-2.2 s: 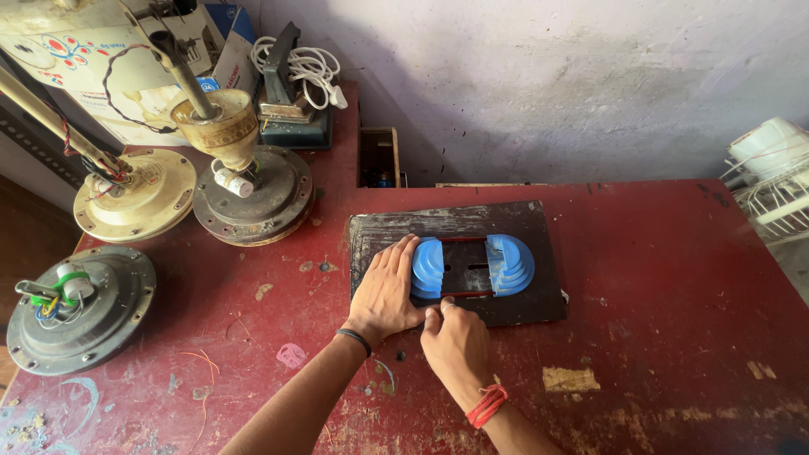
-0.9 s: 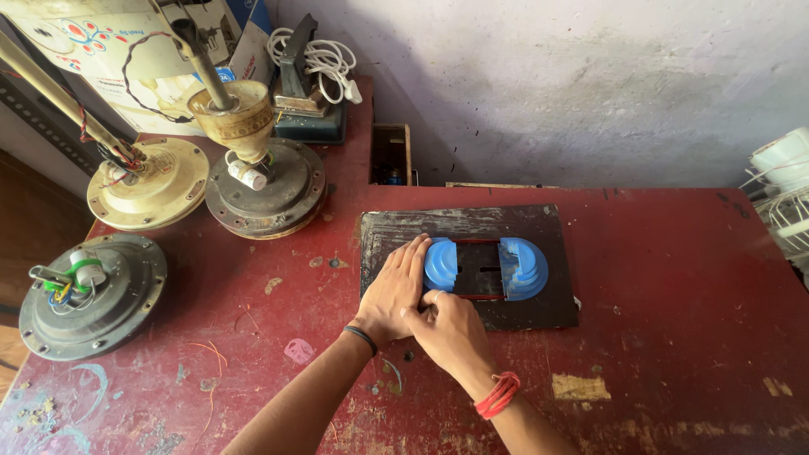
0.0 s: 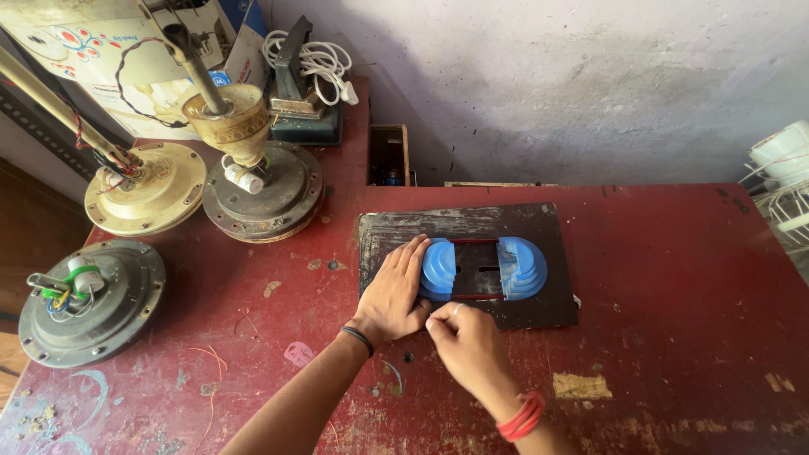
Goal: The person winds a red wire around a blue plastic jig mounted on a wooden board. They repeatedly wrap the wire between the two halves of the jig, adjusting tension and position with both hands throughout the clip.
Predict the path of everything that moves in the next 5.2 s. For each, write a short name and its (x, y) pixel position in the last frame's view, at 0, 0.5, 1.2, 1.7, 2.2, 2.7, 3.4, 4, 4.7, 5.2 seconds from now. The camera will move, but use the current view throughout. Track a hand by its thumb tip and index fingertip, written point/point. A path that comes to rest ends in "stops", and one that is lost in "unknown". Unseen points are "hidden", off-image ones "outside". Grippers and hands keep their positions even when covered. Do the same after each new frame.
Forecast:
thin red wire: (475, 297) (462, 278) (465, 215) (481, 243) stops
left hand: (424, 303)/(424, 238) (411, 293)/(424, 239) (403, 272)/(414, 235) (405, 257)/(407, 238) (408, 242)/(402, 234) (423, 290)/(431, 229) (454, 300)/(440, 233) stops
right hand: (429, 319)/(433, 322) (495, 281)/(473, 289) (488, 205)/(492, 203) (502, 230)/(518, 234) (509, 224)/(521, 235) (516, 229)/(517, 222) (531, 235)/(529, 230) (550, 259)/(545, 256) (552, 277)/(547, 270) (547, 290)/(546, 279)

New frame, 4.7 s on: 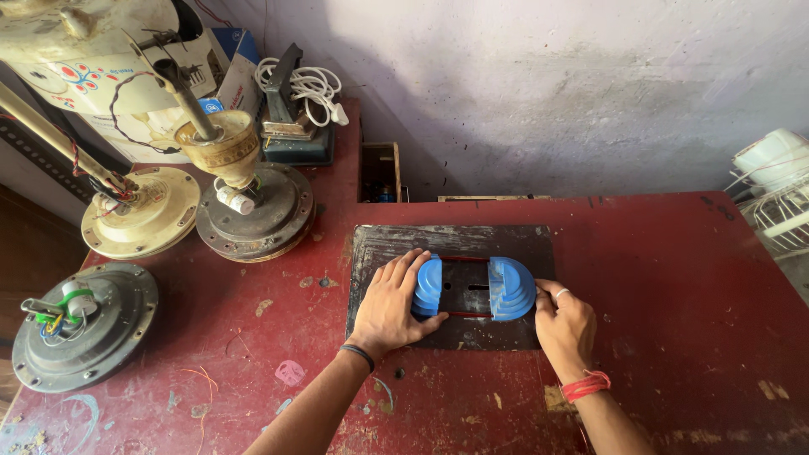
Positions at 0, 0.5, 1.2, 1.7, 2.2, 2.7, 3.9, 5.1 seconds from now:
thin red wire: (468, 260) (468, 260) (471, 316) (471, 316) (468, 317) (464, 316) (472, 316) (455, 310)
right hand: (541, 289)/(537, 282) (536, 302)/(536, 292) (517, 327)/(522, 320) (489, 336)/(501, 326) (457, 334)/(477, 319) (423, 348)/(451, 322) (407, 327)/(438, 346) (481, 315)/(476, 318)

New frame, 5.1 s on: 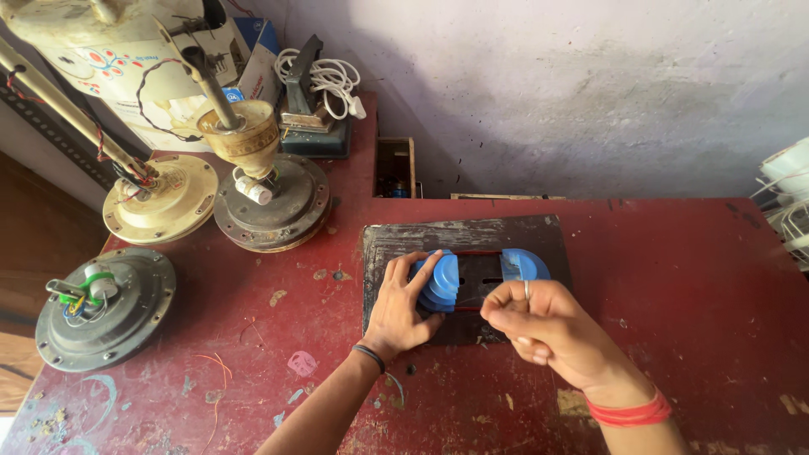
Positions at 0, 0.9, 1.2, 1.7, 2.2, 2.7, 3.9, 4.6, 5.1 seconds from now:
thin red wire: (470, 308) (473, 307) (475, 308) (479, 311) (452, 248) (464, 254) (479, 261) stops
left hand: (440, 317)/(440, 249) (403, 295)/(409, 248) (411, 271)/(403, 246) (413, 256)/(400, 249) (410, 253)/(408, 255) (413, 254)/(406, 254) (404, 275)/(398, 242) (400, 273)/(391, 252) (398, 271)/(402, 244)
right hand: (498, 314)/(492, 318) (468, 239)/(470, 232) (475, 240)/(481, 233) (476, 245)/(483, 241) (478, 245)/(484, 243) (478, 249)/(492, 252) (529, 255)/(537, 263) stops

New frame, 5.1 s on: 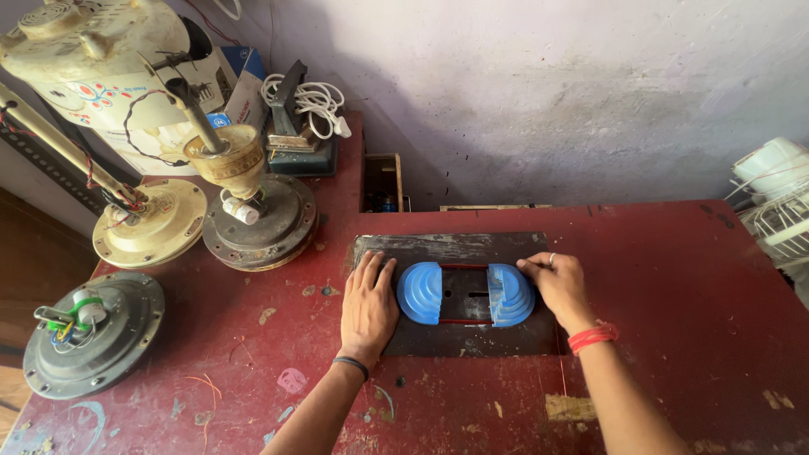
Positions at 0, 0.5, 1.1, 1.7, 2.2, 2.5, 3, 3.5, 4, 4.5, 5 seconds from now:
thin red wire: (465, 267) (467, 267) (467, 324) (466, 324) (464, 321) (462, 322) (463, 319) (462, 318) (468, 320) stops
left hand: (388, 284)/(391, 258) (388, 282)/(389, 265) (387, 287)/(389, 266) (390, 295)/(393, 264) (395, 310)/(399, 260) (394, 314)/(400, 261) (389, 297)/(391, 260) (381, 302)/(388, 264) (413, 337)/(409, 273) (411, 328)/(404, 280) (392, 302)/(398, 277)
right hand: (521, 262)/(520, 264) (536, 277)/(534, 275) (532, 321)/(534, 307) (490, 342)/(501, 332) (463, 340)/(479, 326) (427, 349)/(435, 332) (390, 343)/(407, 342) (366, 323)/(396, 338) (372, 299)/(398, 323) (366, 311)/(396, 333) (387, 343)/(421, 345)

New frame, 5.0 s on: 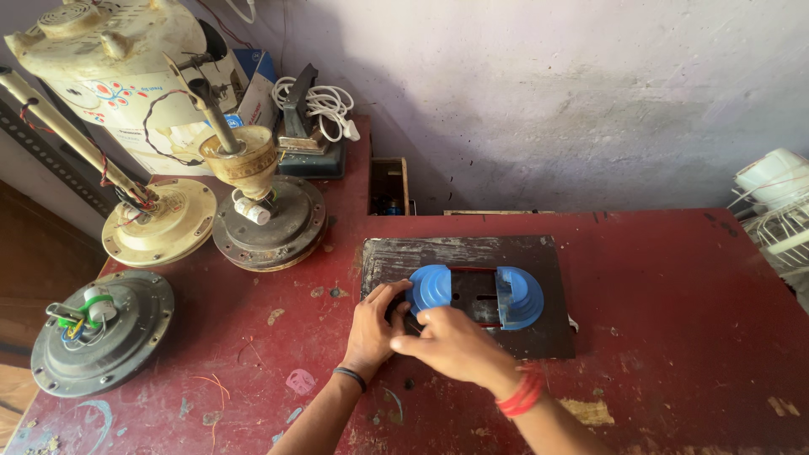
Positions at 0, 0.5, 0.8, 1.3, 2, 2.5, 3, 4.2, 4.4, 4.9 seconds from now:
thin red wire: (485, 325) (467, 293) (468, 263) (476, 266) (477, 268) (477, 268) (477, 268) (477, 322) stops
right hand: (399, 346)/(432, 349) (513, 299)/(506, 303) (505, 259)/(505, 250) (487, 231)/(497, 228) (498, 241)/(506, 239) (518, 258)/(518, 252) (540, 269)/(529, 263) (540, 316)/(543, 310) (538, 322)/(541, 312) (510, 337)/(517, 328)

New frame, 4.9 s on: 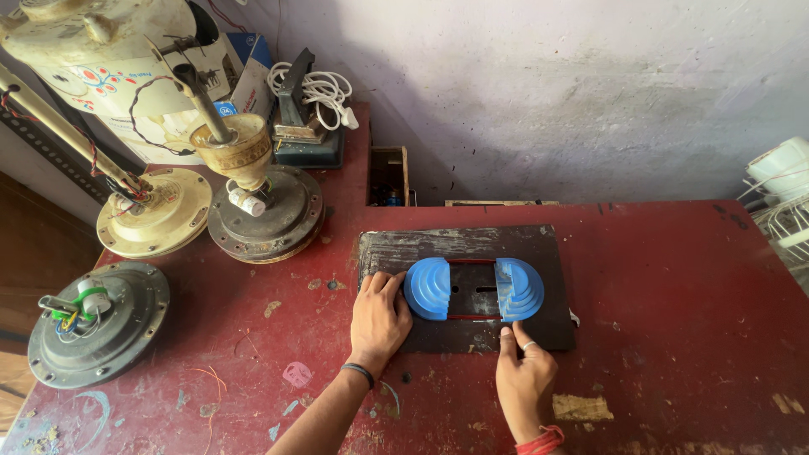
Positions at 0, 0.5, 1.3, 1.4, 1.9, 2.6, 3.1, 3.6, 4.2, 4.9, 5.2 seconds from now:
thin red wire: (474, 317) (473, 316) (473, 318) (473, 318) (472, 320) (471, 319) (473, 320) (474, 320) (460, 302) (470, 261) (471, 261)
left hand: (398, 295)/(404, 273) (398, 296)/(402, 272) (414, 321)/(403, 269) (424, 327)/(401, 269) (427, 326)/(398, 266) (436, 321)/(397, 267) (428, 326)/(399, 268) (418, 320)/(400, 268) (403, 312)/(403, 271) (399, 288)/(403, 277) (397, 283)/(399, 281)
right hand: (507, 333)/(515, 323) (481, 331)/(493, 320) (436, 338)/(454, 320) (429, 337)/(446, 317) (391, 354)/(423, 334) (385, 349)/(412, 351) (388, 345)/(409, 344) (412, 352)/(427, 325) (493, 308)/(480, 316) (460, 231)/(469, 226) (460, 237)/(481, 231)

